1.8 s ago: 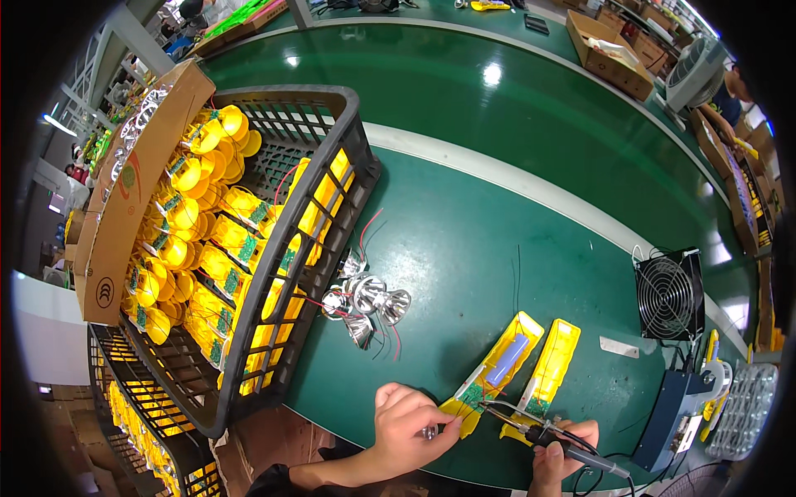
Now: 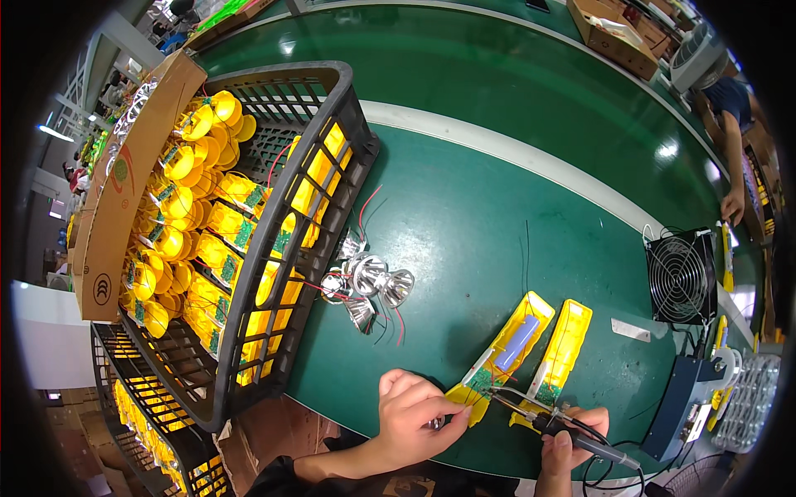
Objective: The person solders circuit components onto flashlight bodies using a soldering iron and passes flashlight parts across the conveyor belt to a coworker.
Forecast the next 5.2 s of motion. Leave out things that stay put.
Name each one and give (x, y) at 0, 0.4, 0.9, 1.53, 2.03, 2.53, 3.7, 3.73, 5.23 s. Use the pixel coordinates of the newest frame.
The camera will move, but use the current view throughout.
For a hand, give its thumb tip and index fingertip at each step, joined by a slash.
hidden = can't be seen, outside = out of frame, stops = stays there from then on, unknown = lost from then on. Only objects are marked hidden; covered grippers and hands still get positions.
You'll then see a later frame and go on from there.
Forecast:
soldering iron: (562, 431) (562, 432) (588, 430) (621, 441) (598, 422) (604, 430) hidden hidden hidden
yellow flashlight body with battery: (502, 357) (501, 358) (501, 356) (494, 343) (550, 109) (559, 84) (532, 79) stops
yellow flashlight body with battery: (728, 256) (728, 256) (728, 256) (728, 256) (728, 256) (728, 256) (718, 242) (721, 242) (529, 311)
left hand: (459, 406)/(456, 408) (459, 406)/(455, 409) (458, 403)/(454, 406) (477, 403)/(455, 360) (562, 143)/(530, 127) (588, 115)/(551, 82) (704, 268)/(704, 255) (707, 266)/(704, 250) (472, 386)/(478, 371)
right hand: (562, 432)/(576, 418) (566, 435)/(578, 421) (597, 442)/(601, 426) (628, 447)/(623, 437) (608, 431)/(601, 433) (609, 436)/(605, 432) (591, 438)/(593, 438) (589, 437)/(591, 437) (617, 436)/(612, 434)

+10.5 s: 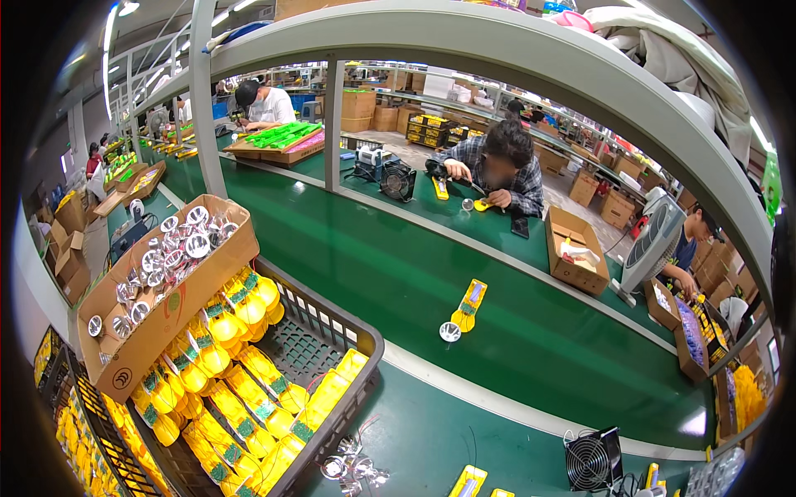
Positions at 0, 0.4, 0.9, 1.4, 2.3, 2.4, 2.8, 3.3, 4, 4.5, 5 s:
left hand: outside outside outside outside (359, 460)/(340, 440) (358, 458)/(345, 440) (361, 453)/(358, 447) (363, 453)/(362, 446) (364, 454)/(367, 446) stops

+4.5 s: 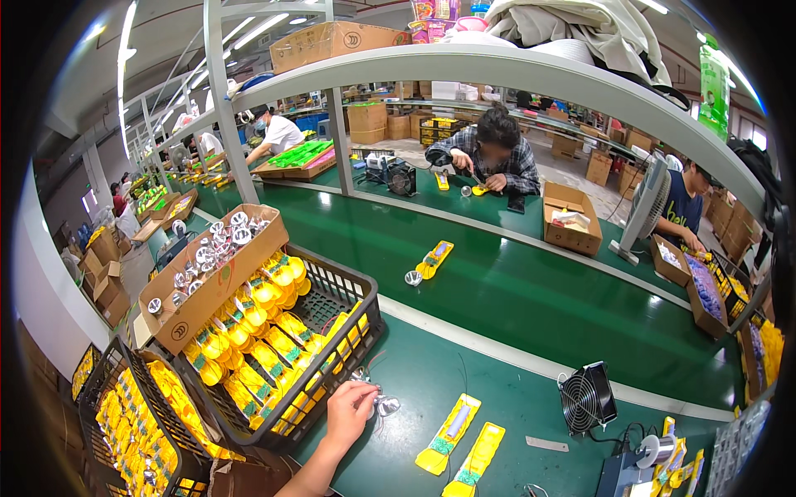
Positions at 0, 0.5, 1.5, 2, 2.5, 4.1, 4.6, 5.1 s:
silver reflector with wires: (371, 405) (371, 405) (366, 410) (365, 418) (385, 430) hidden hidden hidden
left hand: (374, 394)/(375, 387) (375, 394)/(375, 388) (361, 390)/(363, 385) (358, 393)/(365, 390) (382, 408)/(392, 405) (487, 252)/(479, 230) (496, 239)/(490, 212) (497, 223)/(484, 198)

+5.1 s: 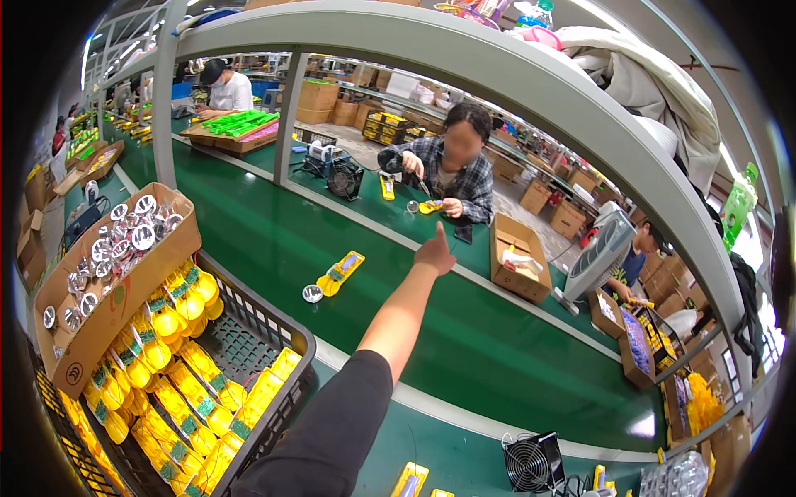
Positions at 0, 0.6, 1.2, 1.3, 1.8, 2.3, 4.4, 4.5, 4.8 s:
yellow flashlight body with battery: (341, 273) (341, 273) (341, 273) (341, 273) (325, 264) (356, 269) (391, 436) stops
left hand: (447, 259)/(437, 227) (447, 266)/(454, 242) (443, 277)/(433, 272) (434, 281)/(425, 278) (316, 265)/(305, 263) (360, 285)/(346, 276) (429, 309)/(425, 319) (429, 305)/(425, 314) (433, 234)/(434, 240)

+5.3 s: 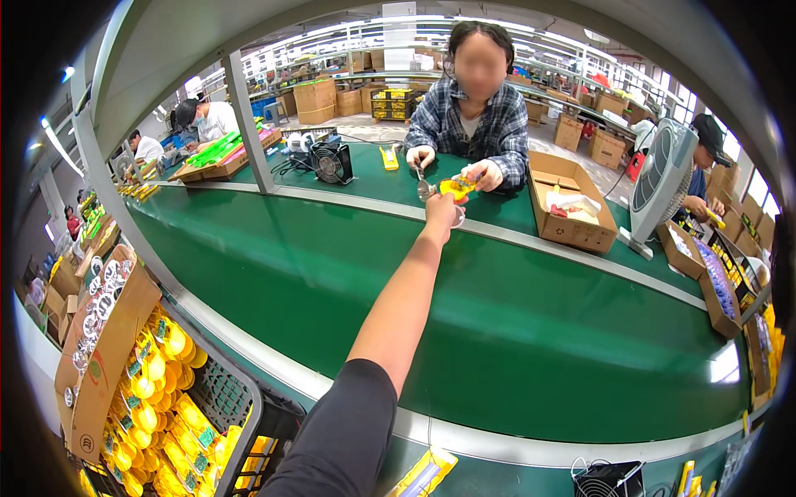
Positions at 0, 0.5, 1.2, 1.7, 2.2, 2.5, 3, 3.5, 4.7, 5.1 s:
silver reflector with wires: (456, 216) (446, 230) (423, 259) (428, 261) (435, 255) (446, 253) (443, 249) (438, 256) hidden hidden
yellow flashlight body with reflector: (456, 188) (427, 202) (434, 207) (441, 210) (443, 211) (441, 221) (447, 219) (448, 220) (440, 221) (436, 225)
left hand: (450, 195)/(456, 190) (404, 206)/(407, 208) (411, 224)/(420, 227) (418, 225)/(426, 227) (420, 226)/(427, 227) (435, 227)/(440, 223) (440, 234)/(441, 229) (434, 240)/(437, 237) (420, 238)/(427, 224) (423, 231)/(411, 235)

